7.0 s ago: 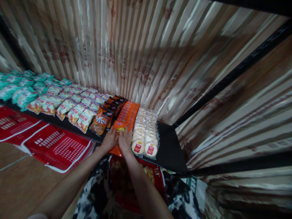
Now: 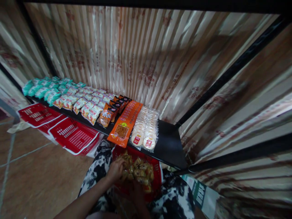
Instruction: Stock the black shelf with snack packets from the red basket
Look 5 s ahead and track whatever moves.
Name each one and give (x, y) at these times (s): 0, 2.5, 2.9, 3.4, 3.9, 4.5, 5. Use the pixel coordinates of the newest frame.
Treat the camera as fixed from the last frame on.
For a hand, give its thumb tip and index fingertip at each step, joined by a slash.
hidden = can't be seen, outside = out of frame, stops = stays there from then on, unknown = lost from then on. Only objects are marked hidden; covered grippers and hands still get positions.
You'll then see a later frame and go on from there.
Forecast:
left hand: (122, 165)/(127, 165) (123, 131)/(125, 125) stops

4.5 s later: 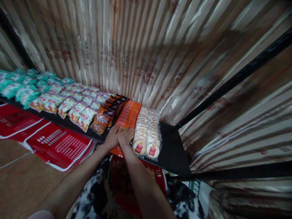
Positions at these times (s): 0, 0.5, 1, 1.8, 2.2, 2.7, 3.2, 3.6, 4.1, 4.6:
right hand: (124, 130)/(130, 127) (123, 129)/(128, 127) (122, 129)/(127, 126) (127, 138)/(126, 132) (132, 155)/(131, 145) (138, 169)/(135, 158) (162, 148)/(159, 139) (159, 129)/(157, 123) (146, 120)/(148, 114) (144, 120)/(146, 114)

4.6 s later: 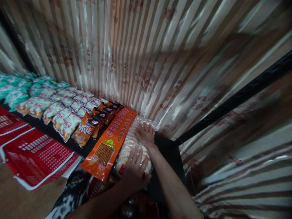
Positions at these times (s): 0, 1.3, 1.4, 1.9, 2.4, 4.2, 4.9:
clear pack of round white rice crackers: (136, 148) (141, 151) (141, 151) (141, 151) (141, 151) (141, 151) (139, 151)
left hand: (150, 174)/(148, 158) (116, 134)/(116, 127) (114, 129)/(114, 124) (112, 122)/(114, 119) (113, 121)/(114, 118) (113, 122)/(115, 119) (149, 185)/(151, 164)

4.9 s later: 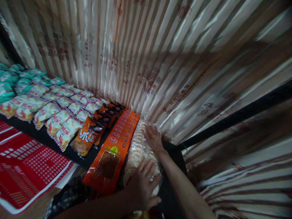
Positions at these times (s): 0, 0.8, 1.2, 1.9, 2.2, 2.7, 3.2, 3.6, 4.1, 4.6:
clear pack of round white rice crackers: (142, 156) (141, 157) (140, 156) (138, 155) (135, 153) stops
left hand: (162, 202)/(162, 176) (161, 201)/(157, 170) (160, 197)/(159, 169) (157, 192)/(154, 167) (152, 191)/(150, 165) (150, 188)/(149, 166) (146, 184)/(147, 165) (144, 184)/(146, 166) (147, 186)/(148, 165) (148, 189)/(148, 164)
right hand: (145, 133)/(146, 127) (140, 132)/(143, 126) (140, 132)/(143, 126) (139, 130)/(142, 126) stops

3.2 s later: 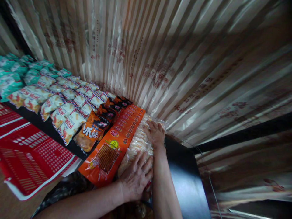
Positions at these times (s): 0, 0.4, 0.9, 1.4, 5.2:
left hand: (154, 191)/(155, 169) (152, 190)/(154, 169) (154, 193)/(156, 169) (156, 197)/(156, 168) (157, 178)/(156, 162)
right hand: (144, 127)/(148, 122) (144, 127)/(148, 121) (145, 127)/(148, 121) (145, 127)/(148, 122) (145, 113)/(146, 114)

